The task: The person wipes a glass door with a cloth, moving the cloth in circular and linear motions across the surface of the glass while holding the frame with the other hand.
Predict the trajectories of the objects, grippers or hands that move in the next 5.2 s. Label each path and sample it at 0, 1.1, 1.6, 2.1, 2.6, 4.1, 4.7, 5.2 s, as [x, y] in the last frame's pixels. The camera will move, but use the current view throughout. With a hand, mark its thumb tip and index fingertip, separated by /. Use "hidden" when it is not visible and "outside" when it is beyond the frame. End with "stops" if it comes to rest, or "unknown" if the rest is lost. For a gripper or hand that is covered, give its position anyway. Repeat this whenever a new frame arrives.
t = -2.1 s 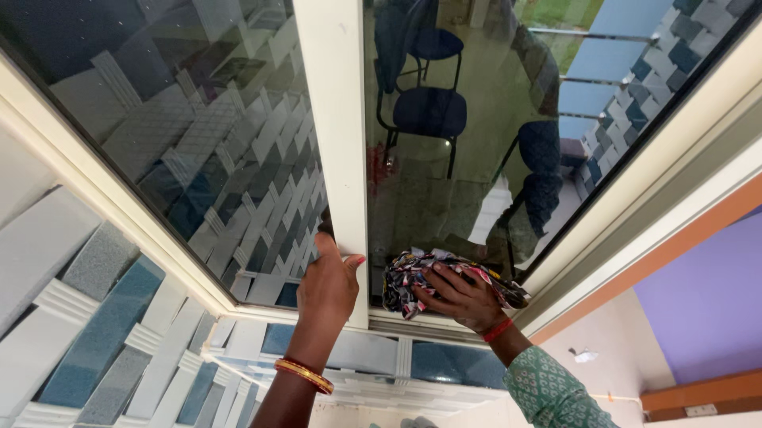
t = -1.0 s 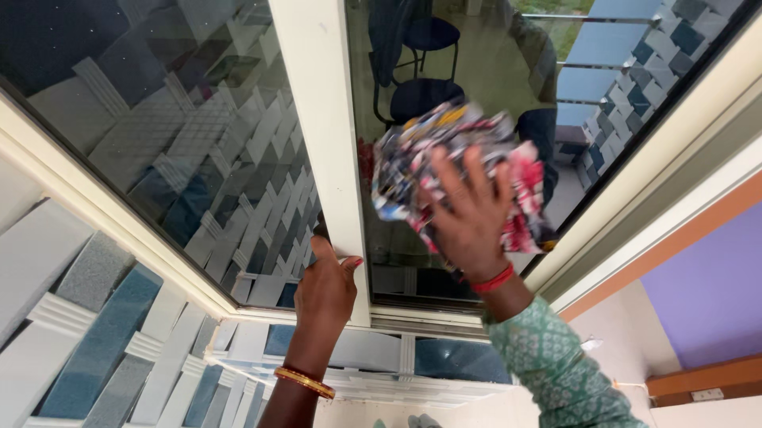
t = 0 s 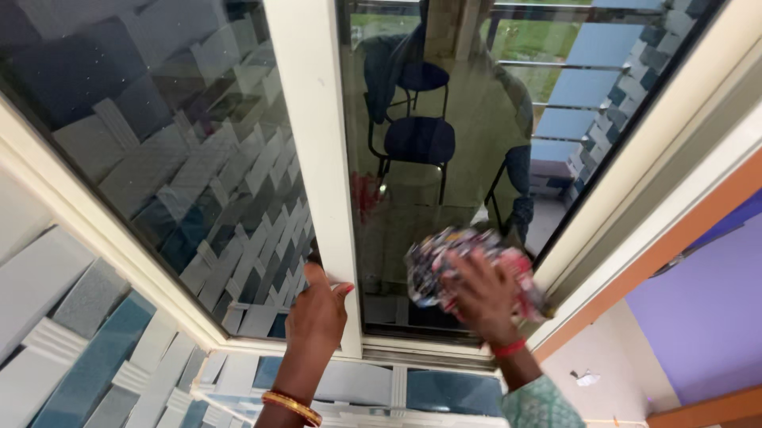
floral patterned cloth: [472, 273] [495, 135] [412, 284] [479, 271] [433, 326] [459, 313] [481, 284] [454, 223]
left hand: [351, 280]/[316, 276] [346, 277]/[312, 272] [343, 280]/[315, 278] [348, 281]/[318, 276] [340, 286]/[309, 277] stops
right hand: [449, 275]/[437, 267] [476, 174]/[448, 120] [384, 295]/[375, 284] [454, 279]/[443, 267] [424, 336]/[409, 328] [445, 326]/[432, 310] [456, 280]/[462, 260] [425, 228]/[432, 195]

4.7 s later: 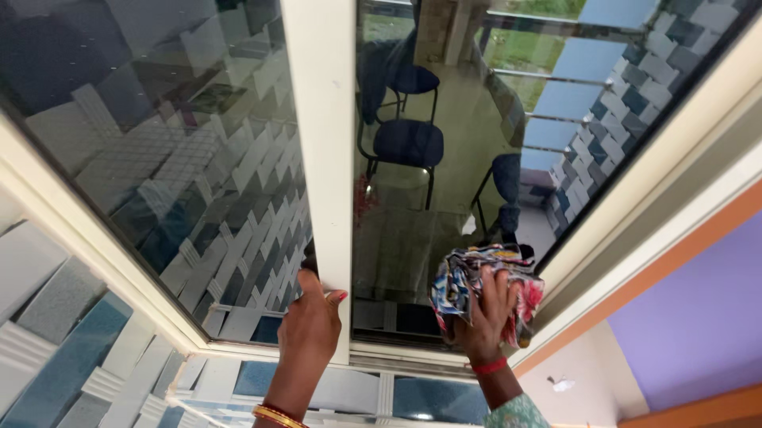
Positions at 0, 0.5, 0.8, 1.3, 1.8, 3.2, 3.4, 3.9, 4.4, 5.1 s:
floral patterned cloth: [486, 294] [469, 231] [542, 159] [422, 282] [421, 324] [517, 331] [505, 313] [492, 327] [312, 254] [255, 250]
left hand: [339, 293]/[308, 281] [341, 294]/[312, 284] [343, 298]/[316, 284] [353, 297]/[326, 286] [351, 295]/[320, 284] [365, 300]/[326, 274] [308, 289]/[290, 276] [123, 273]/[63, 256] [108, 301]/[69, 255] [114, 316]/[111, 268]
right hand: [459, 288]/[468, 269] [438, 235]/[448, 202] [489, 155]/[486, 128] [392, 290]/[392, 283] [405, 342]/[391, 328] [509, 329]/[511, 308] [506, 332]/[509, 317] [499, 320]/[505, 303] [276, 255]/[269, 246] [254, 255]/[217, 235]

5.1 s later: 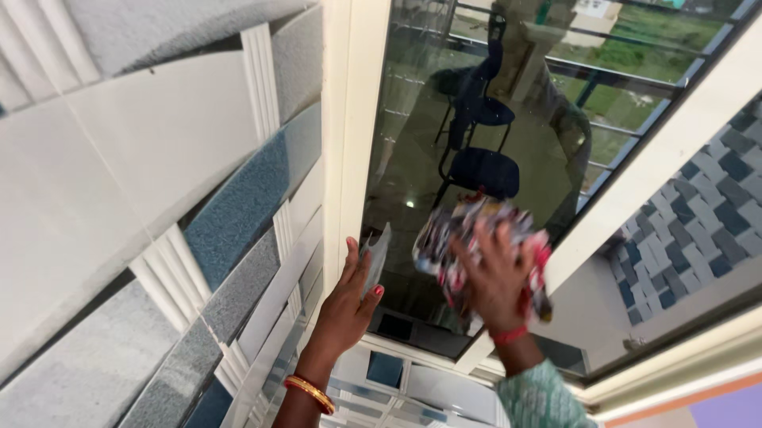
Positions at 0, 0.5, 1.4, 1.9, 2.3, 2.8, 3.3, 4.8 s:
floral patterned cloth: [482, 256] [444, 239] [406, 312] [458, 268] [452, 304] [468, 286] [445, 223] [435, 282]
left hand: [379, 286]/[369, 248] [373, 276]/[346, 237] [362, 279]/[344, 251] [406, 291]/[389, 257] [441, 332]/[413, 289] [464, 315]/[435, 271] [425, 261]/[393, 223] [350, 286]/[342, 255]
right hand: [473, 259]/[455, 238] [430, 232]/[406, 215] [373, 326]/[360, 304] [437, 273]/[425, 257] [435, 311]/[425, 294] [453, 290]/[448, 268] [419, 236]/[410, 216] [413, 292]/[406, 276]

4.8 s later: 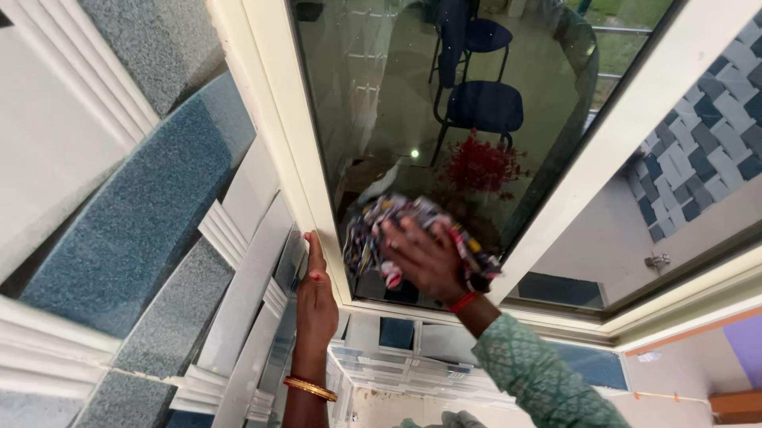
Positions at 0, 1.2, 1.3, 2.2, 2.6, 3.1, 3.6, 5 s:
floral patterned cloth: [417, 244] [451, 238] [472, 210] [398, 248] [412, 279] [399, 303] [440, 282] [444, 267]
left hand: [314, 269]/[309, 233] [317, 157]/[285, 127] [317, 157]/[286, 125] [318, 163]/[292, 129] [319, 168]/[286, 132] [316, 167]/[284, 130] [322, 168]/[293, 136] [321, 174]/[293, 136]
right hand: [395, 258]/[384, 243] [437, 249]/[420, 235] [452, 222]/[439, 206] [372, 271]/[357, 256] [392, 305]/[378, 290] [374, 316]/[359, 293] [419, 300]/[407, 277] [418, 274]/[406, 258]

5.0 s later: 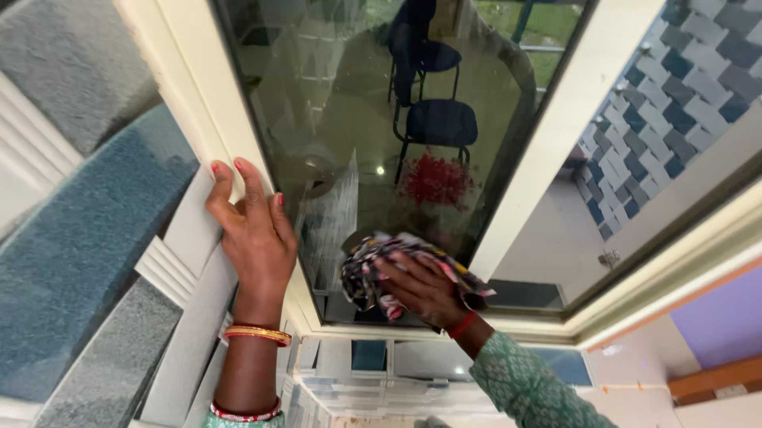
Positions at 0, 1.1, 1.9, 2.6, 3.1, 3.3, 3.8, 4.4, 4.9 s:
floral patterned cloth: [411, 276] [413, 260] [372, 191] [374, 214] [427, 212] [453, 175] [469, 130] [466, 83] [429, 219]
right hand: [386, 285]/[372, 271] [397, 262]/[377, 256] [359, 211]/[346, 202] [349, 233]/[337, 223] [406, 216]/[394, 207] [426, 193]/[422, 174] [453, 146]/[425, 120] [435, 95]/[404, 87] [403, 230]/[385, 221]

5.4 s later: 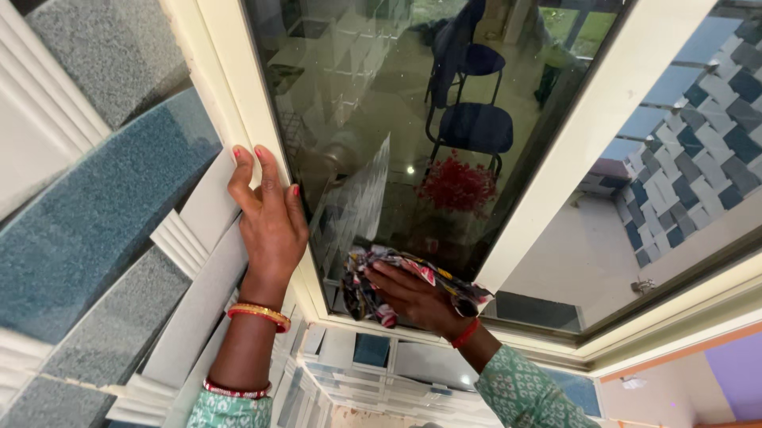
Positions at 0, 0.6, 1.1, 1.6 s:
floral patterned cloth: [411, 285] [411, 269] [393, 248] [433, 326]
right hand: [383, 295]/[366, 277] [391, 283]/[377, 271] [376, 263]/[362, 252] [418, 342]/[411, 329]

